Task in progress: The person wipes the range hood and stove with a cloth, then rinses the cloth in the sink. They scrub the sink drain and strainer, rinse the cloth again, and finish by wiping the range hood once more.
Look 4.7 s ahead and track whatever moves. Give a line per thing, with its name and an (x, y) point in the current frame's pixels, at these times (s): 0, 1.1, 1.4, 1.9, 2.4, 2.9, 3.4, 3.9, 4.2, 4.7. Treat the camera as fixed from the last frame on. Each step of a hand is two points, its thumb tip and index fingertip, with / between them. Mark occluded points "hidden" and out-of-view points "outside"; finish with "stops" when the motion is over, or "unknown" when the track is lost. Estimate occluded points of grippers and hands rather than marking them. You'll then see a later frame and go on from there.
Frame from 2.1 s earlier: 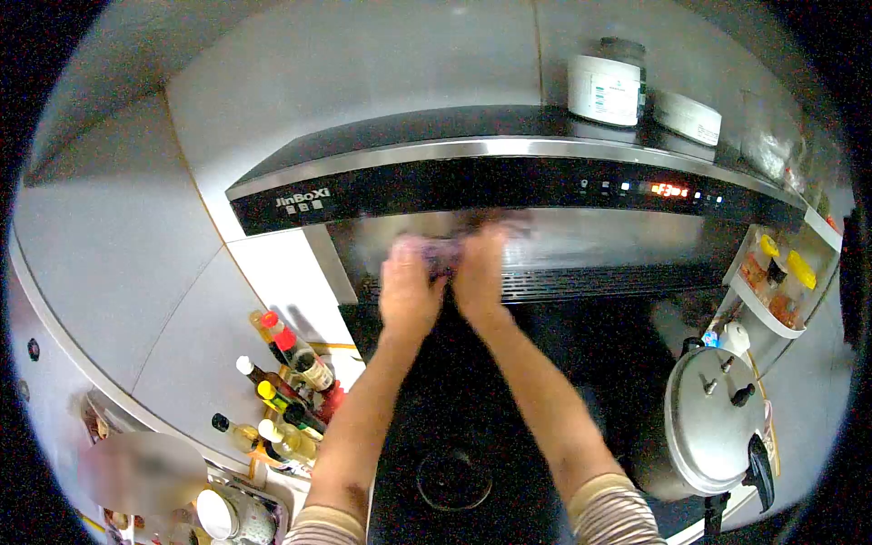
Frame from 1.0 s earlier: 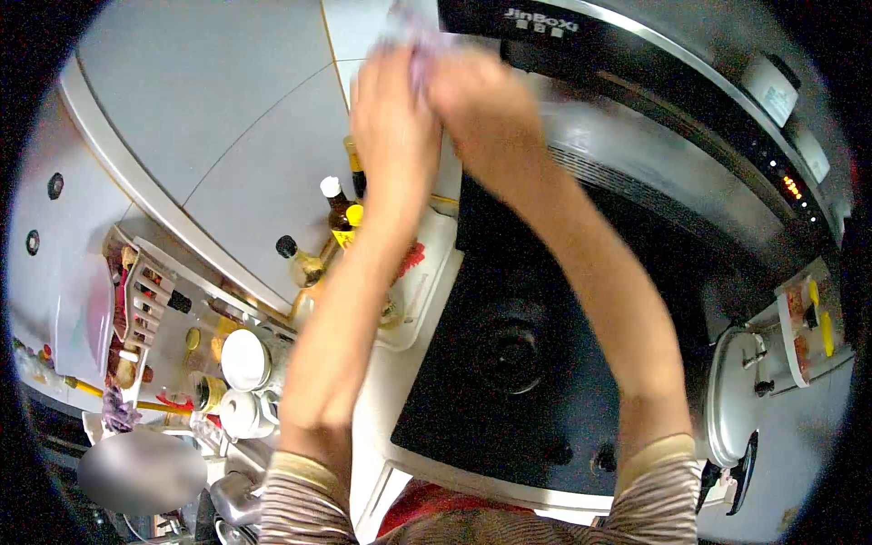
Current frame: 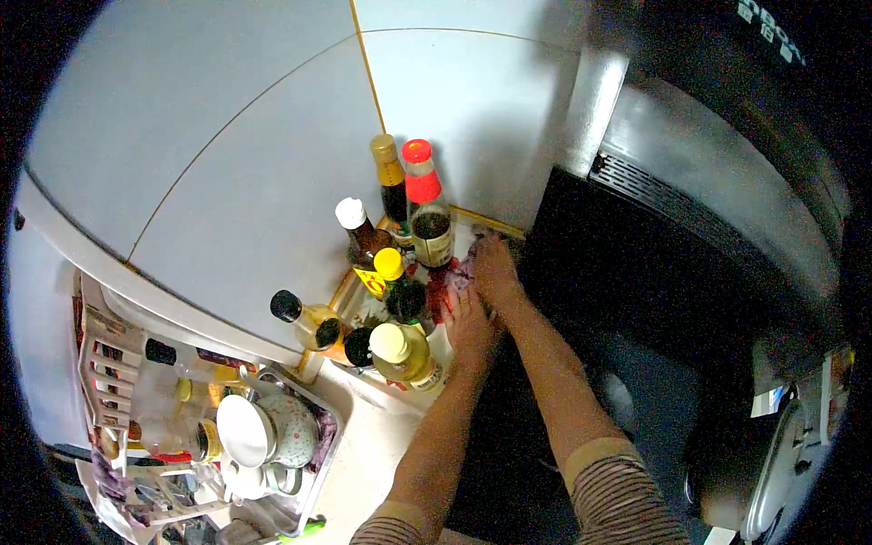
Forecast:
purple cleaning cloth: (466, 270) (476, 314) (477, 290) (512, 320) (480, 399) (413, 471) (370, 433) (451, 453) (488, 517) (503, 521)
left hand: (498, 306)/(469, 283) (486, 345)/(481, 321) (495, 320)/(490, 306) (519, 350)/(514, 337) (476, 414)/(480, 406) (424, 492)/(422, 477) (387, 463)/(381, 446) (446, 495)/(443, 472) (473, 539)/(480, 519) (503, 538)/(494, 524)
right hand: (480, 269)/(484, 253) (475, 279)/(474, 269) (484, 277)/(486, 268) (505, 321)/(500, 310) (489, 388)/(489, 381) (430, 490)/(426, 476) (391, 455)/(384, 432) (459, 484)/(452, 466) (497, 543)/(497, 528) outside/(511, 543)

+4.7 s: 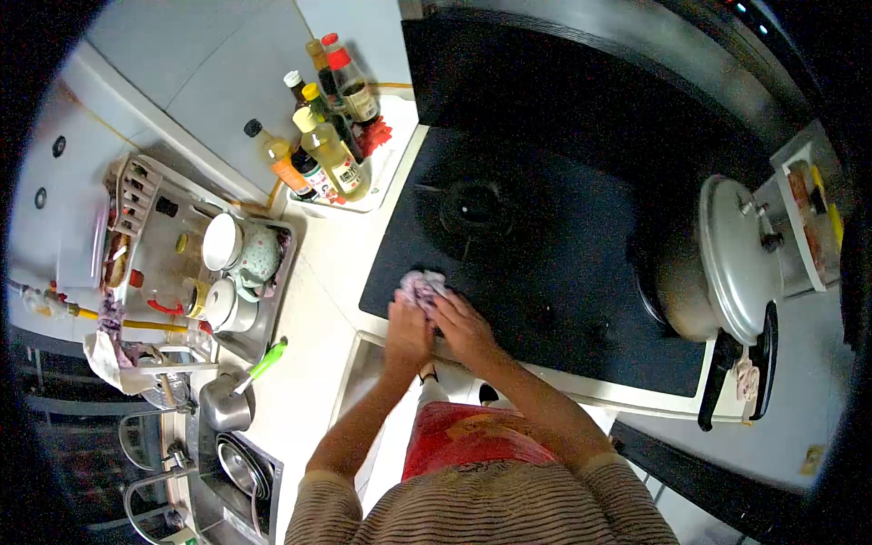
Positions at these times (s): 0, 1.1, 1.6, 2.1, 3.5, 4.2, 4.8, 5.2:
purple cleaning cloth: (424, 287) (563, 262) (614, 296) (608, 190) outside outside (207, 536) (208, 526)
left hand: (434, 323)/(422, 305) (581, 306)/(580, 273) (603, 315)/(605, 297) (604, 202)/(604, 181) outside outside (197, 534)/(200, 533) (193, 528)/(197, 528)
right hand: (443, 328)/(431, 305) (576, 275)/(568, 254) (614, 324)/(614, 297) (605, 210)/(612, 191) outside (212, 528)/(206, 519) (166, 446)/(171, 440) (215, 521)/(215, 518)

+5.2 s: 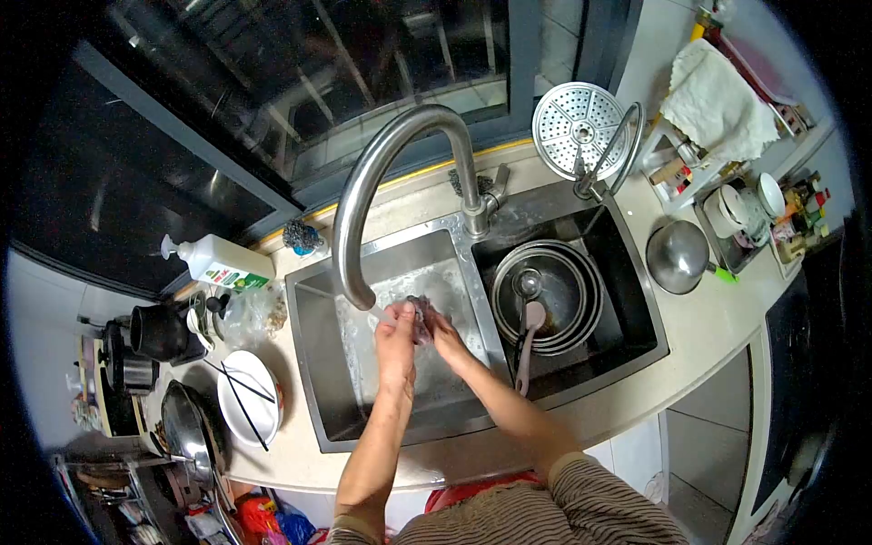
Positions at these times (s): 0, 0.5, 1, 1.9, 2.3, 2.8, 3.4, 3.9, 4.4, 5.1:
purple cleaning cloth: (418, 320) (412, 342) (426, 351) (426, 361) (425, 329) (410, 333) (402, 343) (419, 349) (421, 370) (416, 357)
left hand: (408, 305)/(415, 311) (393, 323)/(408, 322) (409, 332)/(419, 331) (441, 366)/(437, 357) (424, 323)/(426, 324) (403, 325)/(405, 320) (374, 313)/(376, 304) (408, 323)/(428, 325) (419, 353)/(431, 343) (435, 372)/(437, 353)
right hand: (423, 318)/(420, 313) (406, 326)/(406, 328) (425, 324)/(422, 328) (416, 333)/(420, 329) (442, 328)/(447, 330) (417, 343)/(421, 339) (415, 342)/(418, 333) (418, 332)/(422, 326) (408, 345)/(406, 336) (403, 337)/(406, 332)

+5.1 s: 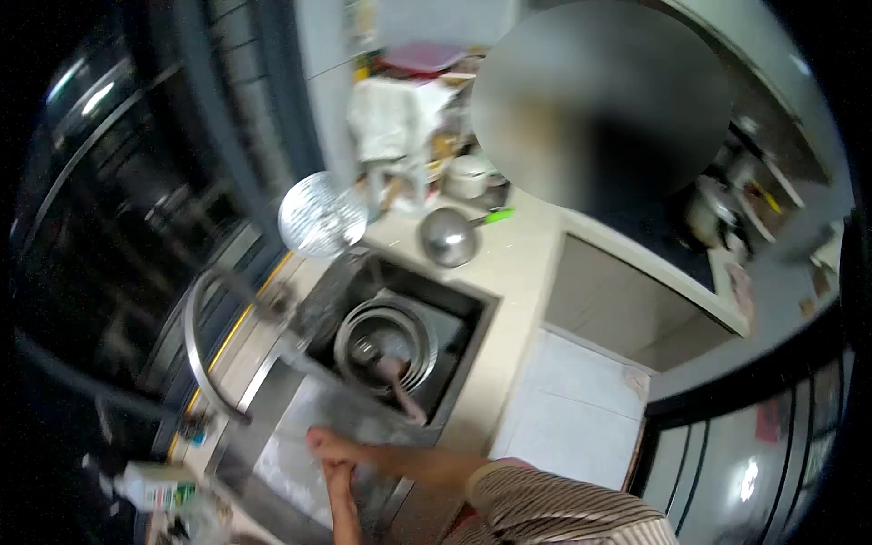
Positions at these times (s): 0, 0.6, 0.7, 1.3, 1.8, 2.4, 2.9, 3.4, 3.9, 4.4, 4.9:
purple cleaning cloth: (331, 456) (347, 449) (348, 447) (354, 449) (360, 463) (577, 299) (646, 217) (600, 122) (601, 60) (596, 85) (561, 46)
steel faucet lever handle: (279, 290) (279, 290) (279, 290) (288, 294) (284, 308) (284, 308) (284, 308) hidden hidden hidden hidden
left hand: (352, 456)/(342, 443) (369, 451)/(363, 455) (373, 451)/(367, 456) (368, 449)/(360, 451) (360, 458)/(353, 449) (578, 281)/(578, 285) (634, 207)/(626, 209) (590, 111)/(586, 113) (593, 58)/(592, 57) (589, 87)/(585, 84) (556, 49)/(551, 47)
right hand: (310, 450)/(309, 446) (329, 438)/(336, 446) (328, 434)/(340, 444) (279, 269)/(285, 267) (325, 435)/(316, 423) (584, 306)/(581, 301) (648, 201)/(649, 200) (616, 116)/(614, 117) (597, 68)/(598, 61) (595, 94)/(594, 88) (563, 55)/(560, 48)

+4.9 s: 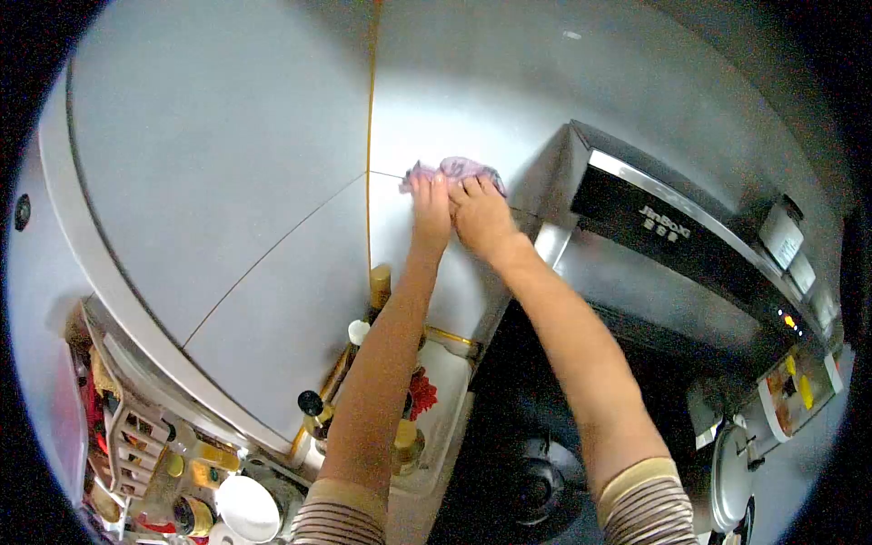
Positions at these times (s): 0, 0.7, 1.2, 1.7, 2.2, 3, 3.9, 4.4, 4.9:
purple cleaning cloth: (454, 174) (563, 217) (562, 219) (558, 294) (656, 323) (705, 304) (641, 305) (738, 331) (684, 294)
left hand: (443, 186)/(433, 176) (540, 225)/(544, 218) (547, 230)/(545, 214) (580, 343)/(556, 299) (666, 369)/(659, 326) (697, 352)/(705, 312) (637, 331)/(629, 303) (731, 352)/(739, 335) (670, 320)/(675, 295)
right hand: (453, 210)/(447, 188) (553, 262)/(546, 242) (555, 269)/(549, 251) (556, 315)/(557, 298) (649, 338)/(654, 326) (692, 332)/(703, 307) (636, 326)/(638, 309) (741, 340)/(746, 329) (679, 305)/(697, 292)

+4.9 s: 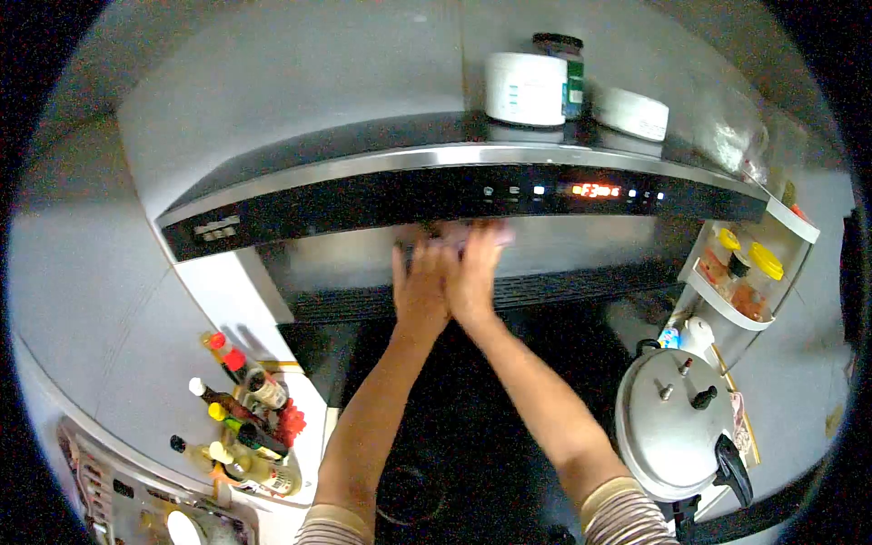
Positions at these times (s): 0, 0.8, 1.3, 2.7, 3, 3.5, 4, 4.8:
purple cleaning cloth: (456, 238) (275, 154) (244, 198) (568, 332) (504, 371) (362, 392) (557, 359) (594, 332)
left hand: (454, 275)/(448, 244) (288, 196)/(265, 163) (241, 224)/(220, 189) (560, 351)/(561, 332) (493, 382)/(487, 368) (342, 387)/(355, 382) (567, 396)/(562, 369) (593, 366)/(591, 352)
right hand: (448, 254)/(475, 227) (273, 203)/(250, 149) (261, 220)/(245, 192) (525, 346)/(537, 330) (473, 377)/(480, 363) (377, 403)/(357, 392) (515, 383)/(522, 369) (565, 339)/(576, 338)

